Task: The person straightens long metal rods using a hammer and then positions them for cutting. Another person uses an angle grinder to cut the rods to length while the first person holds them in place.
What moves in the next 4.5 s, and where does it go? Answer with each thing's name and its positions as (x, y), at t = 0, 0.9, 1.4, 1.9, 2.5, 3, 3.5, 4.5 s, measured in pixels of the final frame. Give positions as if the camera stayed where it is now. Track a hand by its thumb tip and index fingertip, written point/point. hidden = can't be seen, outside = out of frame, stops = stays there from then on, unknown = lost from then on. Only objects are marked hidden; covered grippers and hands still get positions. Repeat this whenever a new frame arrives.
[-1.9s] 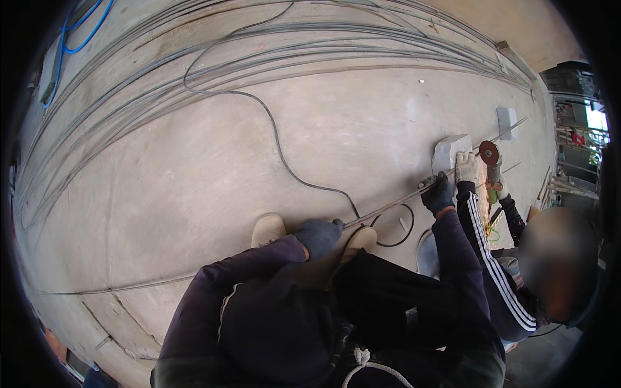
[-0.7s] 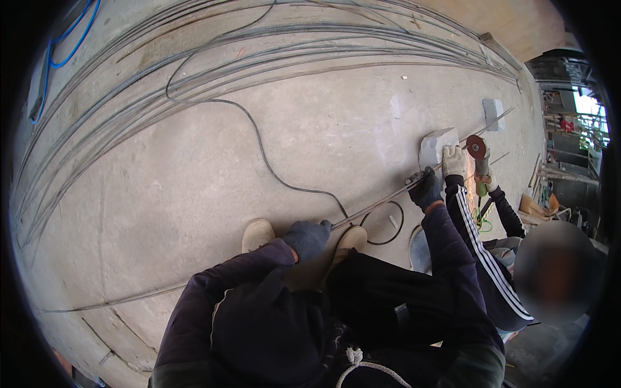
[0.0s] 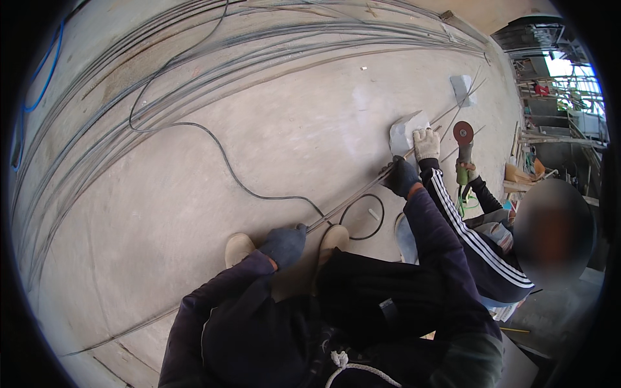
pair of long steel rods: (291, 241) (320, 219) (288, 238) (250, 193) (255, 196) (258, 195) stops
left hand: (298, 239)/(296, 232) (291, 244)/(292, 234) (292, 239)/(289, 233) (264, 194)/(257, 192) (267, 197)/(258, 190) (268, 197)/(260, 192) (270, 197)/(261, 192) (269, 192)/(262, 195)
right hand: (390, 154)/(387, 164) (290, 302)/(288, 267) (309, 229)/(310, 240) (307, 229)/(309, 241) (308, 230)/(312, 238) (307, 228)/(309, 235) (308, 227)/(311, 236) (328, 217)/(321, 226)

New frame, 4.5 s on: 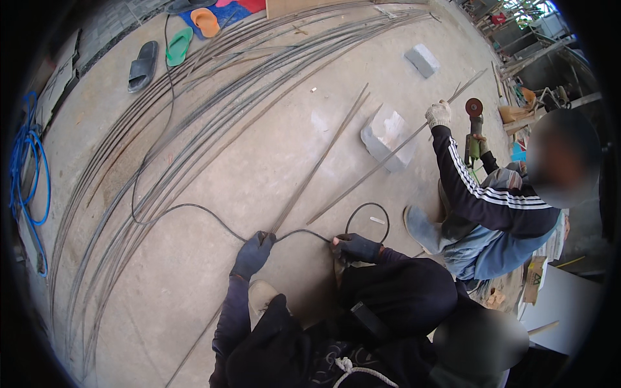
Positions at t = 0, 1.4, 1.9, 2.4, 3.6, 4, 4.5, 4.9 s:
pair of long steel rods: (267, 239) (265, 257) stops
left hand: (272, 237)/(268, 241) (289, 275)/(286, 272) (292, 270)/(289, 264) (294, 273)/(290, 264) (294, 268)/(291, 265) (296, 268)/(294, 265) (295, 266)/(291, 268) (294, 268)/(290, 262)
right hand: (333, 240)/(331, 249) (307, 223)/(302, 237) (330, 192)/(325, 204) (332, 191)/(326, 205) stops

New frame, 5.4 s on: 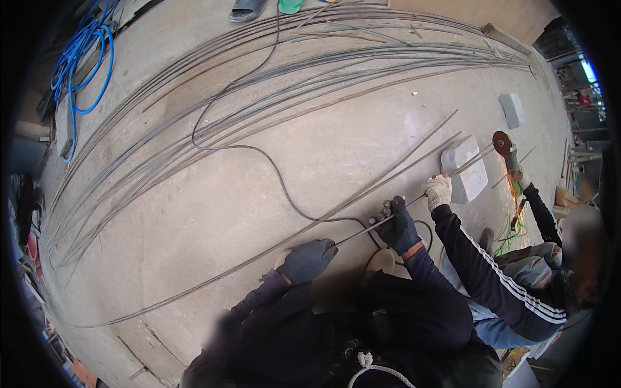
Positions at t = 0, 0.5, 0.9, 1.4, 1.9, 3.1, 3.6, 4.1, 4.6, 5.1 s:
pair of long steel rods: (298, 233) (298, 233) (298, 233) (298, 233) (256, 254) (359, 204) (336, 235) (336, 239) (333, 242) (323, 246)
short cut steel rods: (417, 200) (417, 200) (413, 200) hidden hidden (526, 191) stops
left hand: (335, 250)/(330, 249) (335, 250)/(331, 249) (336, 253)/(331, 247) (300, 232)/(291, 221) (262, 258)/(255, 251) (433, 188)/(430, 163) (320, 254)/(313, 256) (320, 252)/(320, 259) stops
right hand: (399, 196)/(390, 206) (400, 195)/(390, 206) (398, 195)/(386, 204) (440, 209)/(424, 213) (337, 235)/(333, 244) (361, 196)/(366, 185) (444, 171)/(435, 173) (438, 179)/(426, 179) (425, 189)/(413, 191) (428, 225)/(431, 223)

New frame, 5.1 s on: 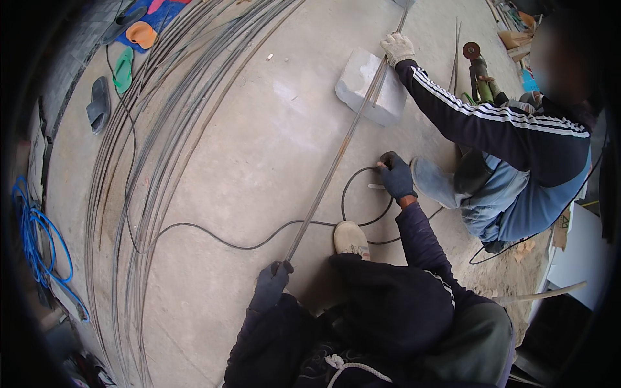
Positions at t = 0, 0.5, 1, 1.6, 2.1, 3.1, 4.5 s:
pair of long steel rods: (290, 254) (293, 249) (297, 238) (295, 245) (294, 248) (295, 250) (306, 220)
white chalk stick: (375, 185) (374, 187) (377, 168) (383, 112) (370, 96) (374, 95) hidden
left hand: (284, 266)/(291, 272) (285, 267)/(291, 273) (285, 264)/(291, 271) (285, 265)/(291, 272) (284, 267)/(291, 272) (286, 267)/(292, 271) (325, 191)/(327, 204)
right hand: (378, 166)/(381, 160) (378, 192)/(377, 183) (373, 178)/(377, 167) (386, 118)/(387, 112) (375, 103)/(376, 99) (380, 104)/(381, 99) (331, 137)/(325, 154)

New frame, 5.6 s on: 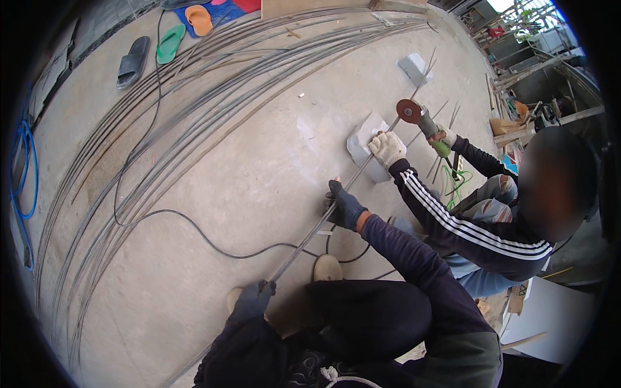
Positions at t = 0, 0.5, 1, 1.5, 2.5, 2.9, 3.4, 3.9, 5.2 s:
right hand: (334, 178)/(326, 196) (330, 190)/(328, 199) (332, 190)/(328, 198) (332, 190)/(331, 195) (332, 190)/(333, 196) (332, 191)/(337, 196) (337, 189)/(338, 192) (338, 190)/(340, 190) (336, 184)/(340, 191)

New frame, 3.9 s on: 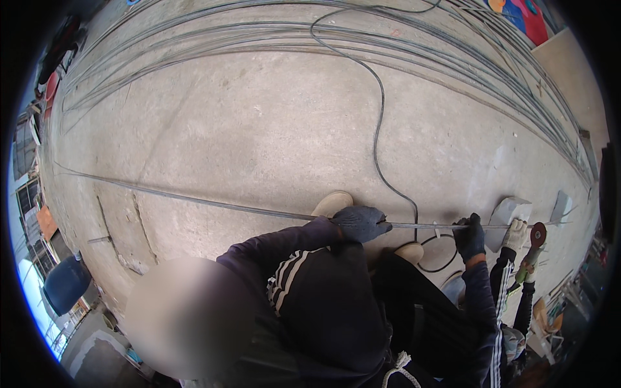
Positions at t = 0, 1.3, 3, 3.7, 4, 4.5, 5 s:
pair of long steel rods: (371, 224) (370, 222) (369, 215) (375, 210) (372, 209) (365, 206) (425, 209)
left hand: (389, 226)/(376, 225) (388, 225)/(376, 222) (370, 217)/(358, 220) (362, 211)/(352, 212) (359, 210)/(354, 203) (270, 202)/(264, 195) (426, 210)/(410, 213)
right hand: (468, 216)/(468, 218) (472, 212)/(469, 219) (432, 209)/(423, 206) (403, 202)/(395, 200) (394, 195)/(390, 199) (456, 195)/(443, 200) (473, 204)/(465, 206)

